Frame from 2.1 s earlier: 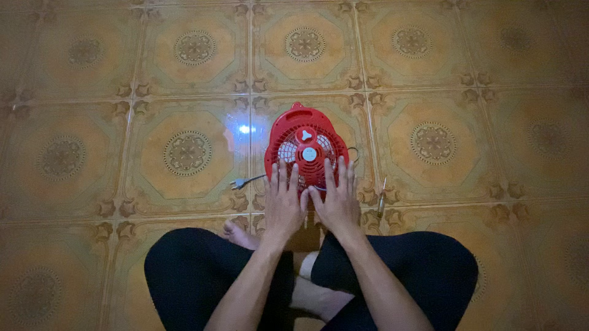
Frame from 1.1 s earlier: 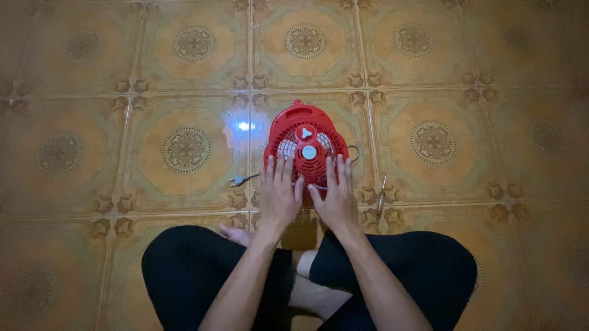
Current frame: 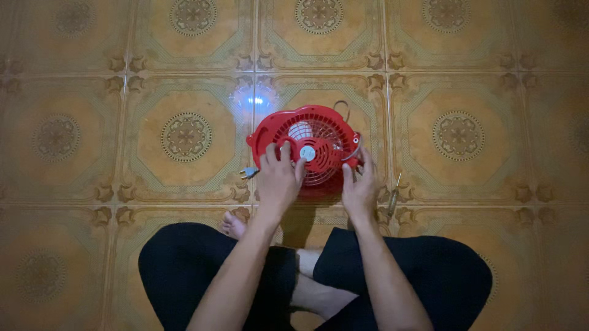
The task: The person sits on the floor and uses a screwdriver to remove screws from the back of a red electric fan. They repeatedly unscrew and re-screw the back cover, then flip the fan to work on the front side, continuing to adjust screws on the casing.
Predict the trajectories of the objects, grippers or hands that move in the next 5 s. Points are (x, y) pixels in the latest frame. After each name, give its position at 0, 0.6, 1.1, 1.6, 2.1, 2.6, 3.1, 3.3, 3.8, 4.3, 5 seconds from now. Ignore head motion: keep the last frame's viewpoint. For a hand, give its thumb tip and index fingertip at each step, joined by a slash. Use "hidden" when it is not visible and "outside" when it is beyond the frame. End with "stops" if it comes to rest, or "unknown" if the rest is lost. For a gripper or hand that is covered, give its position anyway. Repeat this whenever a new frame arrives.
red electric fan: (308, 149) (302, 146) (292, 139) (292, 139) (292, 139) (301, 152) (308, 148) (306, 149) (294, 163) (298, 172) (299, 174)
small screwdriver: (394, 196) (394, 196) (413, 185) (410, 176) (399, 150) (305, 183) (311, 179) (312, 181) (290, 190) (280, 192) (282, 193)
left hand: (303, 161)/(285, 142) (323, 172)/(299, 147) (385, 188)/(380, 185) (385, 165)/(388, 158) (337, 153)/(336, 148) (242, 148)/(237, 147) (262, 156)/(251, 147) (260, 152)/(247, 143) (264, 154)/(253, 135) (278, 167)/(266, 144) (277, 167)/(269, 146)
right hand: (346, 166)/(363, 147) (357, 161)/(372, 139) (392, 183)/(395, 179) (384, 174)/(383, 160) (378, 157)/(376, 144) (307, 173)/(309, 161) (321, 167)/(324, 155) (324, 165)/(326, 154) (317, 172)/(316, 161) (313, 179)/(312, 167) (319, 173)/(306, 177)

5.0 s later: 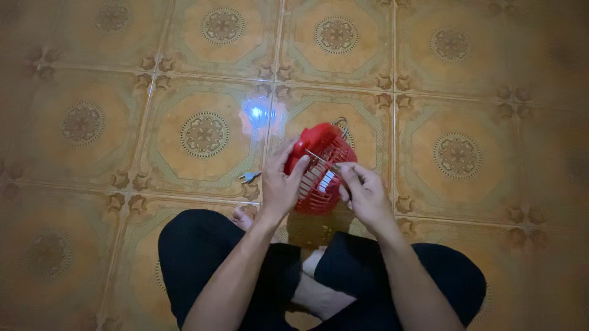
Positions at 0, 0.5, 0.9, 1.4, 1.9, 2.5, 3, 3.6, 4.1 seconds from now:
left hand: (304, 158)/(297, 137) (302, 158)/(298, 137) (302, 157)/(298, 137) (305, 158)/(301, 141) (306, 158)/(299, 139) (308, 159)/(300, 140) (312, 161)/(312, 151) (308, 159)/(294, 140) (308, 159)/(299, 141)
right hand: (345, 166)/(331, 169) (340, 172)/(335, 166) (342, 186)/(336, 161) (348, 175)/(341, 167) (343, 174)/(335, 182) (341, 182)/(343, 165) (349, 179)/(343, 172) (347, 177)/(346, 187) (346, 180)/(353, 176)

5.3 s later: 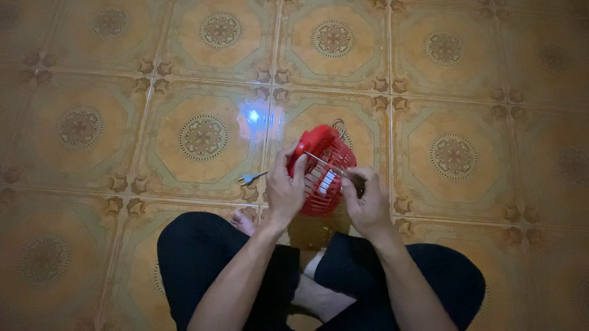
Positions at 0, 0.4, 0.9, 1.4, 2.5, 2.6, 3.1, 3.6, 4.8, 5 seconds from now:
red electric fan: (322, 170) (325, 172) (323, 168) (333, 161) (366, 174) stops
small screwdriver: (336, 170) (337, 172) (340, 165) (328, 160) (325, 158) (324, 158) (323, 161) (325, 160) stops
left hand: (302, 157)/(297, 143) (306, 157)/(297, 140) (302, 157)/(297, 139) (297, 153)/(295, 145) (311, 160)/(310, 152) (311, 160)/(308, 151) (309, 161)/(307, 153) (311, 162)/(309, 153) stops
right hand: (345, 180)/(351, 169) (348, 177)/(355, 164) (347, 171)/(351, 165) (325, 164)/(331, 158) (318, 151)/(326, 144) (315, 152)/(323, 144) (316, 156)/(319, 149) (320, 159)/(318, 139) (322, 158)/(321, 139) (319, 161)/(321, 150)

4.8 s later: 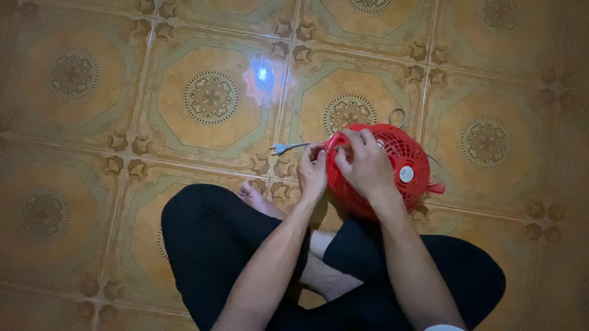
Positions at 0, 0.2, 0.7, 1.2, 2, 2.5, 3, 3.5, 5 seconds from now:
red electric fan: (378, 171) (378, 171) (375, 169) (377, 169) (390, 161) (390, 161) (390, 161) (390, 161) (369, 172)
small screwdriver: (346, 154) (346, 154) (342, 154) (358, 143) (504, 182) (490, 190) (485, 188) (487, 195) (379, 152)
left hand: (322, 151)/(323, 145) (322, 151)/(323, 147) (319, 149)/(319, 146) (324, 142)/(323, 139) (477, 179)/(474, 169) (463, 185)/(463, 180) (465, 182)/(466, 178) (465, 184)/(463, 173) (332, 137)/(331, 134)
right hand: (341, 150)/(343, 130) (336, 153)/(340, 141) (342, 162)/(347, 152) (352, 150)/(359, 141) (492, 181)/(488, 181) (476, 191)/(470, 191) (476, 189)/(472, 184) (486, 196)/(488, 181) (370, 148)/(371, 141)

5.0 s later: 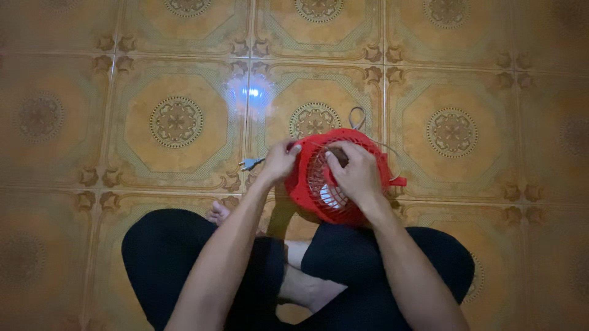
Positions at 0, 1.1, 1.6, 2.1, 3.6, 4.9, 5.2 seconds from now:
red electric fan: (338, 176) (324, 150) stops
small screwdriver: (339, 156) (317, 159) stops
left hand: (300, 146)/(301, 142) (282, 152)/(276, 140) (284, 152)/(277, 140) (287, 153)/(280, 141) (288, 155)/(281, 143) (290, 156)/(291, 146) (291, 155)/(292, 144)
right hand: (329, 153)/(330, 146) (318, 165)/(320, 156) (314, 166)/(318, 158) (322, 162)/(318, 158) (317, 175)/(306, 159) (314, 164)/(319, 156) (313, 166)/(323, 163)

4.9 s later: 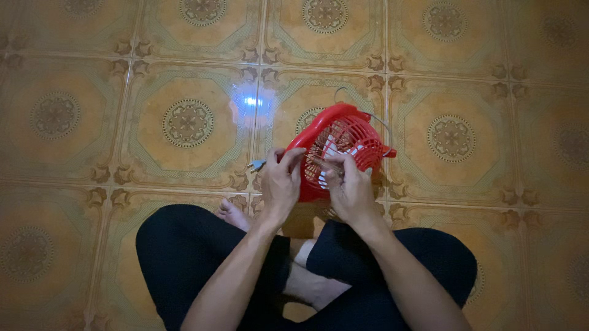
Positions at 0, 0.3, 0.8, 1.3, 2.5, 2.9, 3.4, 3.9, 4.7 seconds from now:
left hand: (300, 159)/(301, 149) (301, 158)/(302, 147) (301, 159)/(300, 152) (297, 157)/(285, 143) (296, 155)/(288, 143) stops
right hand: (325, 168)/(330, 159) (324, 170)/(333, 167) (325, 166)/(332, 163) (321, 175)/(330, 166) (314, 180)/(324, 163) (321, 173)/(326, 155) (323, 167)/(327, 149) stops

